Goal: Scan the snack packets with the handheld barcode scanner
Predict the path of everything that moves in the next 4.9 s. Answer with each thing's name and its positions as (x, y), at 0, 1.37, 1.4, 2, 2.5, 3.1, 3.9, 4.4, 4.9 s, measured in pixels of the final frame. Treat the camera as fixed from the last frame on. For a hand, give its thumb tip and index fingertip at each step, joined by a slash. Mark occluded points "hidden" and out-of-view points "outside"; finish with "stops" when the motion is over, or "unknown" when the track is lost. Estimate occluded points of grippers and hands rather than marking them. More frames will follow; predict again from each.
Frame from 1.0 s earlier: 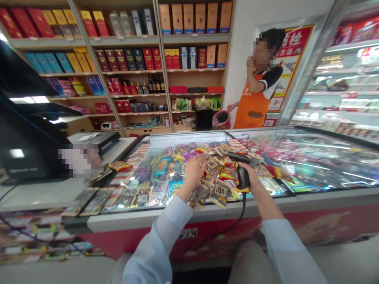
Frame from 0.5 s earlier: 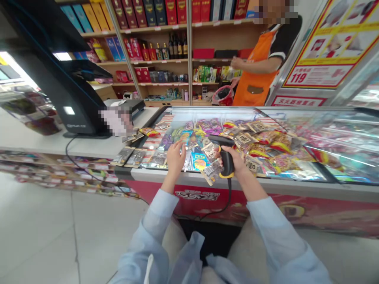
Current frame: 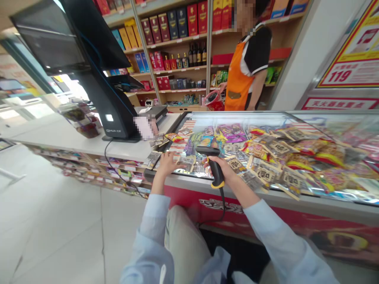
black and yellow barcode scanner: (214, 163) (212, 168) (212, 167) (212, 169) (212, 168) (215, 167) (218, 165) (296, 157) (343, 164)
small silver and tan snack packet: (173, 161) (175, 151) (176, 152) (176, 152) (177, 151) (177, 152) (179, 150) (246, 163) (257, 157)
left hand: (183, 166)/(177, 153) (179, 158)/(173, 162) (179, 158)/(173, 162) (180, 159)/(173, 162) (180, 159)/(174, 163) (180, 159)/(174, 163) (185, 158)/(179, 161) (257, 172)/(247, 156) (276, 162)/(267, 150)
right hand: (210, 157)/(206, 162) (209, 163)/(205, 167) (209, 163)/(204, 166) (208, 164)/(204, 168) (209, 164)/(205, 168) (212, 163)/(207, 166) (217, 160)/(212, 163) (298, 155)/(287, 155) (345, 162)/(332, 161)

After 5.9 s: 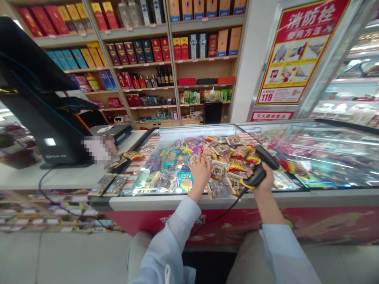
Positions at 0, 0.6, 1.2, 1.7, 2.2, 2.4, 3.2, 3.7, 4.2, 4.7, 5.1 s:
black and yellow barcode scanner: (261, 166) (190, 169) (180, 177) (179, 181) (181, 180) (181, 180) (187, 174) (245, 162) (251, 169) stops
small silver and tan snack packet: (162, 181) (163, 174) (155, 161) (154, 161) (153, 159) (154, 159) (157, 159) (204, 153) (216, 165) stops
left hand: (210, 161)/(205, 153) (166, 179)/(161, 165) (158, 165)/(154, 163) (153, 165)/(151, 161) (154, 165)/(151, 160) (153, 165)/(150, 160) (159, 161)/(155, 157) (206, 155)/(199, 144) (222, 175)/(221, 160) (222, 174)/(220, 158) (220, 172)/(218, 159)
right hand: (263, 163)/(257, 163) (189, 167)/(187, 168) (178, 174)/(176, 176) (177, 176)/(175, 180) (178, 176)/(175, 179) (178, 176)/(175, 179) (186, 169)/(181, 171) (244, 159)/(238, 160) (250, 166)/(246, 167) stops

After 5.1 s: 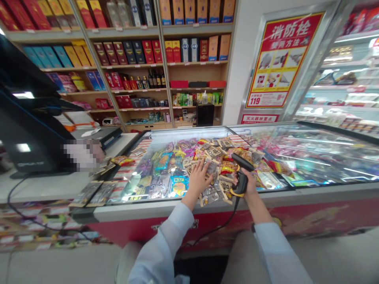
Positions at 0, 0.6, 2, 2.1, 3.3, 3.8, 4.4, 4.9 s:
black and yellow barcode scanner: (242, 173) (207, 165) (130, 191) (131, 190) (132, 191) (172, 173) (239, 167) (241, 171)
gray and tan snack packet: (86, 194) (86, 194) (96, 186) (97, 183) (106, 180) (142, 163) (205, 160) (209, 169)
left hand: (212, 175)/(210, 162) (128, 160)/(117, 148) (94, 190)/(87, 187) (98, 188)/(91, 186) (107, 183)/(103, 177) (143, 170)/(141, 163) (206, 165)/(204, 155) (208, 168)/(206, 159)
right hand: (243, 169)/(237, 170) (207, 161)/(201, 161) (127, 186)/(125, 190) (127, 186)/(125, 190) (130, 187)/(127, 191) (171, 170)/(168, 171) (239, 164)/(235, 164) (242, 167)/(237, 168)

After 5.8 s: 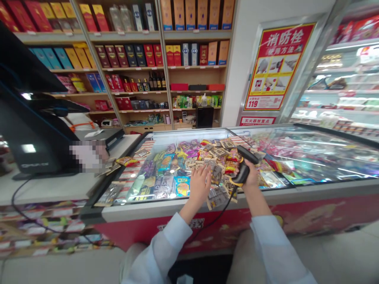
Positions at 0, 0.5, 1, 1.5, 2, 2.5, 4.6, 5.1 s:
black and yellow barcode scanner: (245, 164) (196, 162) (179, 166) (164, 169) (162, 171) (162, 174) hidden (239, 160)
gray and tan snack packet: (111, 193) (111, 193) (109, 192) (127, 162) (130, 162) (130, 162) (210, 159) (208, 155)
left hand: (207, 171)/(209, 164) (135, 168)/(134, 162) (117, 188)/(106, 187) (133, 166)/(124, 161) (134, 167)/(126, 156) (134, 166)/(126, 156) (216, 163)/(214, 155) (215, 157)/(212, 151)
right hand: (246, 160)/(242, 161) (196, 158)/(193, 161) unknown

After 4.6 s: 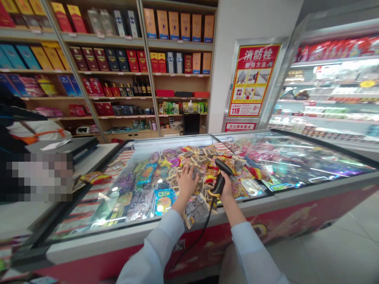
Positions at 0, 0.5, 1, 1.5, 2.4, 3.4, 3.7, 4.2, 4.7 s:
black and yellow barcode scanner: hidden (219, 171) (212, 168) (203, 166) (135, 187) (132, 189) (131, 190) (131, 192) (151, 184)
red and yellow snack packet: (95, 177) (95, 177) (95, 177) (95, 177) (93, 178) (98, 173) (95, 173) (102, 172) (128, 171)
left hand: (197, 175)/(194, 166) (196, 168)/(193, 161) (192, 168)/(191, 163) (148, 168)/(148, 163) (97, 180)/(80, 174) (103, 180)/(93, 165) (100, 180)/(90, 164) (108, 179)/(95, 163) (131, 178)/(121, 159)

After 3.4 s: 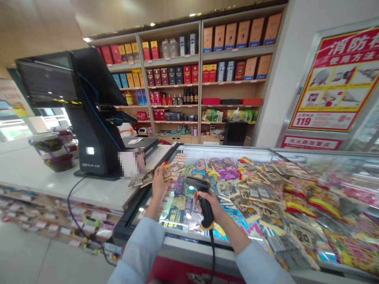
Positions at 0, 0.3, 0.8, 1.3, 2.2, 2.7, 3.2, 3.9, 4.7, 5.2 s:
black and yellow barcode scanner: (203, 200) (203, 201) (203, 202) (235, 203) (348, 211) (337, 214) (332, 208) (208, 197) (204, 198) (207, 195)
red and yellow snack packet: (166, 171) (165, 171) (170, 172) (193, 176) (273, 186) (271, 187) hidden hidden hidden hidden
tan-edged snack packet: (144, 179) (144, 179) (144, 179) (144, 179) (144, 179) (144, 179) (144, 179) (146, 177) (158, 170) (172, 172)
left hand: (169, 179)/(164, 164) (167, 179)/(163, 162) (173, 179)/(167, 162) (195, 185)/(189, 163) (278, 193)/(272, 177) (275, 194)/(265, 176) (249, 178)/(238, 166) (155, 181)/(150, 174) (155, 175)/(157, 173) (175, 178)/(172, 172)
right hand: (199, 193)/(196, 197) (197, 195)/(196, 200) (197, 196)/(197, 202) (231, 195)/(223, 196) (349, 205)/(334, 209) (334, 205)/(324, 210) (327, 199)/(317, 203) (204, 191)/(201, 195) (200, 191)/(197, 196) (206, 188)/(202, 193)

